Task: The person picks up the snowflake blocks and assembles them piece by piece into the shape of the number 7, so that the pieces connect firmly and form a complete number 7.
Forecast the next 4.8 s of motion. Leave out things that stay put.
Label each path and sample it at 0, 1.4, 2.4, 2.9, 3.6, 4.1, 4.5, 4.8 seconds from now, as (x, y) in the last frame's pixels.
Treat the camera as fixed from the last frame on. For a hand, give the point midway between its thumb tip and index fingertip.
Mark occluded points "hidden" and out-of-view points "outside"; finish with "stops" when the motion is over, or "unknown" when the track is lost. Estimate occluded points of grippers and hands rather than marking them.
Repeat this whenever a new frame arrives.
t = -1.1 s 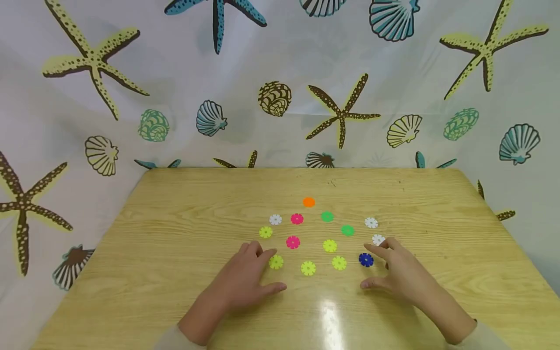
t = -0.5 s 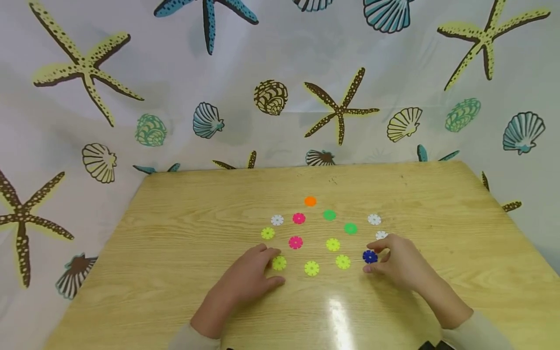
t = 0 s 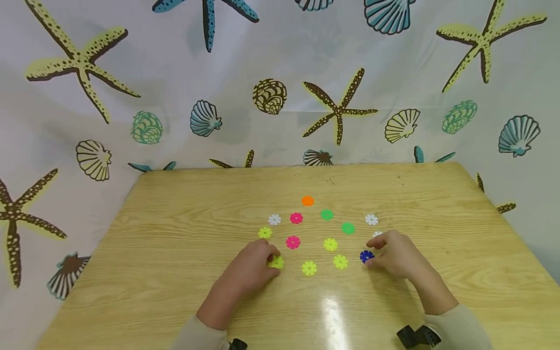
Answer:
yellow snowflake block: (277, 262) (275, 263) (284, 249) (293, 250) (295, 249) (297, 247) (302, 249) (302, 250)
blue snowflake block: (367, 257) (366, 255) (358, 252) (348, 248) (334, 249) (323, 244) (316, 245) (314, 245)
left hand: (265, 256) (262, 256) (271, 238) (277, 241) (279, 240) (281, 237) (284, 238) (285, 238)
right hand: (343, 248) (343, 250) (336, 243) (327, 241) (314, 241) (305, 237) (300, 238) (298, 239)

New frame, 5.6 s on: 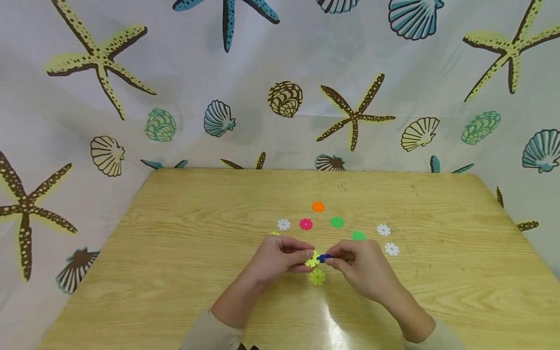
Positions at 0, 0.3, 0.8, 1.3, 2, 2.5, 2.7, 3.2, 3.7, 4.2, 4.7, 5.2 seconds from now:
left hand: (295, 243) (297, 243) (305, 253) stops
right hand: (306, 252) (306, 251) (307, 256) (307, 257) (318, 262) (325, 260) (328, 260) (328, 265) (331, 262) (331, 258) (328, 256) (326, 255)

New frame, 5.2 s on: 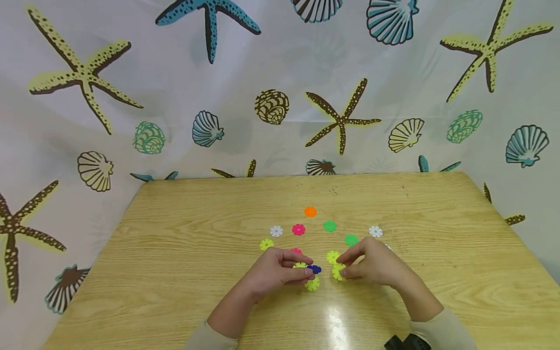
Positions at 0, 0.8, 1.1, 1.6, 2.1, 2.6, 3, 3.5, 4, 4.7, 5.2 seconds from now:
yellow snowflake block: (300, 265) (300, 265) (300, 266) (302, 266) (301, 267) (287, 269) (277, 273) (268, 273) (261, 271) (255, 270) (253, 273)
blue snowflake block: (314, 269) (314, 268) (314, 269) (315, 269) (314, 269) (300, 271) (290, 276) (281, 274) (275, 271) (269, 271) (266, 273)
yellow snowflake block: (339, 271) (331, 270) (329, 268) (327, 267) (325, 269) (312, 274) (303, 277) (293, 276) (286, 273) (280, 273) (277, 275)
left hand: (296, 259) (295, 258) (296, 260) (297, 259) (297, 259) (290, 262) (281, 264) (271, 265) (264, 263) (258, 263) (255, 265)
right hand: (318, 259) (313, 257) (312, 256) (309, 254) (305, 255) (295, 253) (286, 248) (270, 245) (261, 242) (251, 237) (247, 239)

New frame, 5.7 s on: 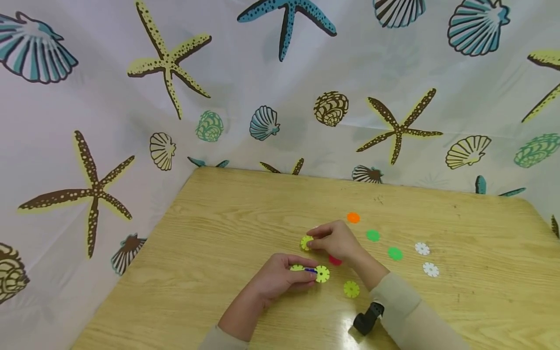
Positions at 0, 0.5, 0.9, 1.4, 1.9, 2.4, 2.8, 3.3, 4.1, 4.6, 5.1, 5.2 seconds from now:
yellow snowflake block: (297, 268) (297, 266) (297, 265) (296, 260) (299, 260) (301, 260) stops
blue snowflake block: (310, 270) (309, 267) (310, 265) (310, 262) (313, 261) (314, 260) (316, 261) (319, 261) (315, 262) stops
yellow snowflake block: (322, 274) (321, 271) (322, 269) (322, 264) (325, 264) stops
yellow snowflake block: (307, 243) (311, 244) (317, 245) (325, 250) (334, 254) (340, 261) (341, 264) stops
left hand: (299, 260) (299, 259) (299, 257) (300, 252) (303, 252) (305, 252) (306, 253) (310, 252) stops
right hand: (290, 233) (294, 234) (299, 235) (307, 240) (316, 243) (322, 248) (323, 252) (324, 256) (321, 256) (321, 256) (326, 261) (327, 263)

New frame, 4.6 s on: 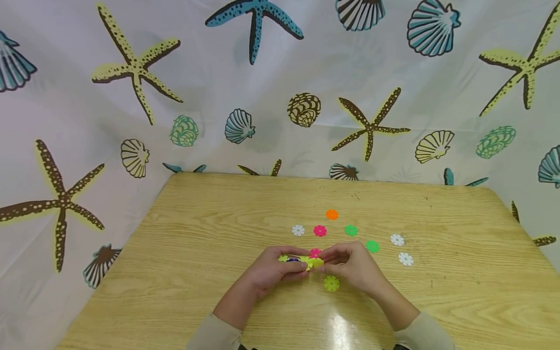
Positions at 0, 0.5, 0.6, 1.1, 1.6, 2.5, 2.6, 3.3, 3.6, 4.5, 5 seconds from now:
yellow snowflake block: (332, 283) (332, 283) (332, 283) (331, 283) (332, 284) (332, 283) (331, 281) (329, 271) (329, 268) (329, 271) (331, 272)
right hand: (300, 255) (305, 259) (306, 261) (310, 269) (310, 272) (310, 271) (310, 268) (310, 257) stops

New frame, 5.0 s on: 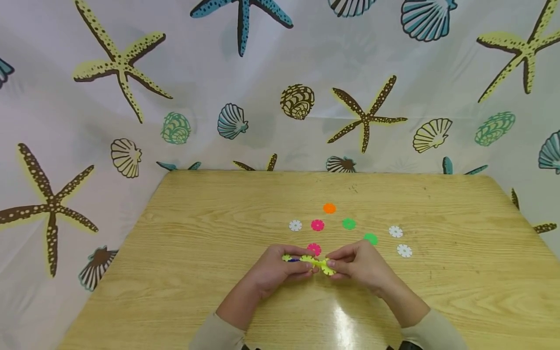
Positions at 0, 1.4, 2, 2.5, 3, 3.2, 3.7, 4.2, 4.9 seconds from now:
yellow snowflake block: (287, 258) (286, 287) (280, 283) (277, 280) stops
blue snowflake block: (295, 259) (294, 277) (288, 275) (284, 273) stops
yellow snowflake block: (307, 259) (300, 269) (294, 265) (290, 263) stops
yellow snowflake block: (318, 262) (306, 260) hidden hidden hidden hidden hidden hidden hidden
yellow snowflake block: (328, 267) (310, 251) (305, 248) (300, 246) stops
left hand: (295, 252) (295, 236) (289, 235) (283, 234) stops
right hand: (308, 253) (295, 236) (293, 237) (295, 235) stops

